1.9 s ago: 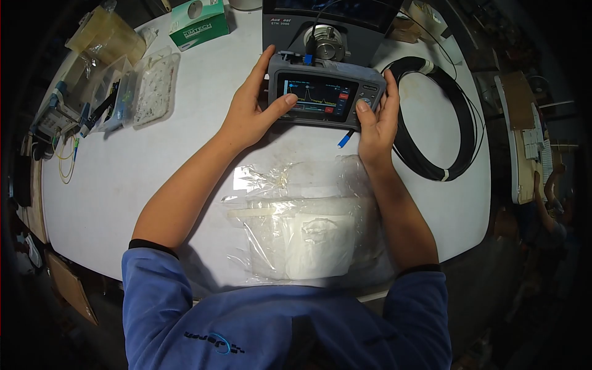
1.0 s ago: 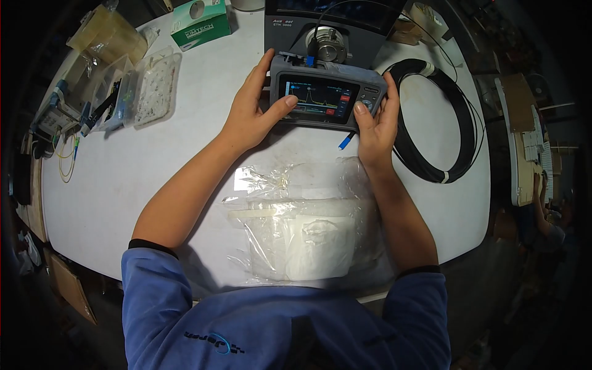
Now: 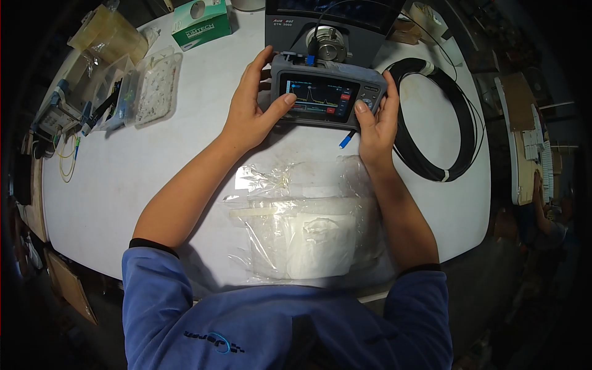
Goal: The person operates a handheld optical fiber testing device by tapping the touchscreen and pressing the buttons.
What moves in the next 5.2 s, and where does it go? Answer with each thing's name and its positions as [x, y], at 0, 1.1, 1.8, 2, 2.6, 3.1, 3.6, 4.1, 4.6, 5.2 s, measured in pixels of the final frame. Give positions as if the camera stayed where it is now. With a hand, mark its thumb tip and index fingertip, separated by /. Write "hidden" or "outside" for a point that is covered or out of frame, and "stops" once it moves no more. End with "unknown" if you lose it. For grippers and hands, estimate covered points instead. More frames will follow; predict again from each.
left hand: [291, 95]/[269, 47] [293, 85]/[277, 55] [293, 84]/[278, 55] [291, 82]/[277, 55] [291, 87]/[277, 53] [293, 83]/[277, 54] [290, 81]/[277, 54] [288, 83]/[277, 55] stops
right hand: [359, 102]/[383, 75] [357, 101]/[381, 75] [357, 102]/[382, 75] [357, 101]/[381, 75] [357, 101]/[381, 75] [357, 101]/[380, 75] [356, 101]/[381, 75] [357, 102]/[381, 75] [357, 100]/[381, 74] [371, 109]/[382, 73]

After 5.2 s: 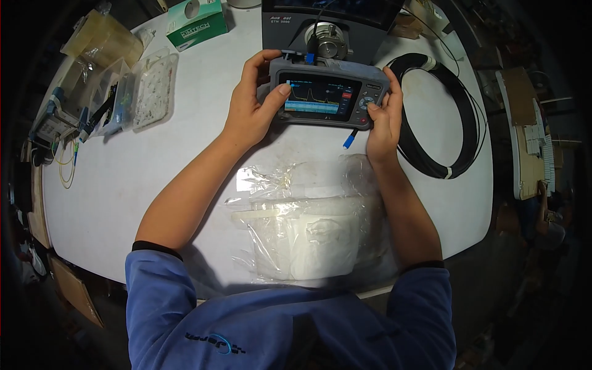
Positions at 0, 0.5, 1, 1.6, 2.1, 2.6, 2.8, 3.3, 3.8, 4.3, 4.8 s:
left hand: [289, 86]/[276, 52] [291, 90]/[275, 52] [307, 112]/[274, 50] [295, 92]/[276, 51] [290, 90]/[276, 51] stops
right hand: [373, 107]/[384, 70] [368, 105]/[384, 70] [366, 102]/[384, 68] [369, 104]/[385, 69] [369, 100]/[385, 70] [372, 108]/[385, 70] [374, 110]/[386, 70] [374, 109]/[385, 70] [370, 107]/[386, 70] [368, 105]/[385, 70] [353, 98]/[383, 70]

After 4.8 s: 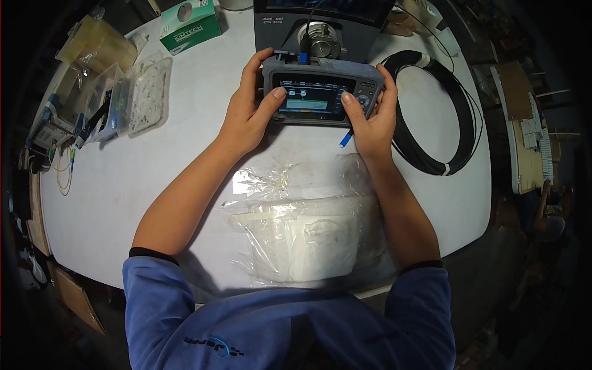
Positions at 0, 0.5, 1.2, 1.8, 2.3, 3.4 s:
right hand: [348, 97]/[377, 68] [363, 105]/[378, 68] [366, 107]/[378, 68] [370, 106]/[378, 69] [365, 105]/[377, 68] [364, 104]/[378, 67]

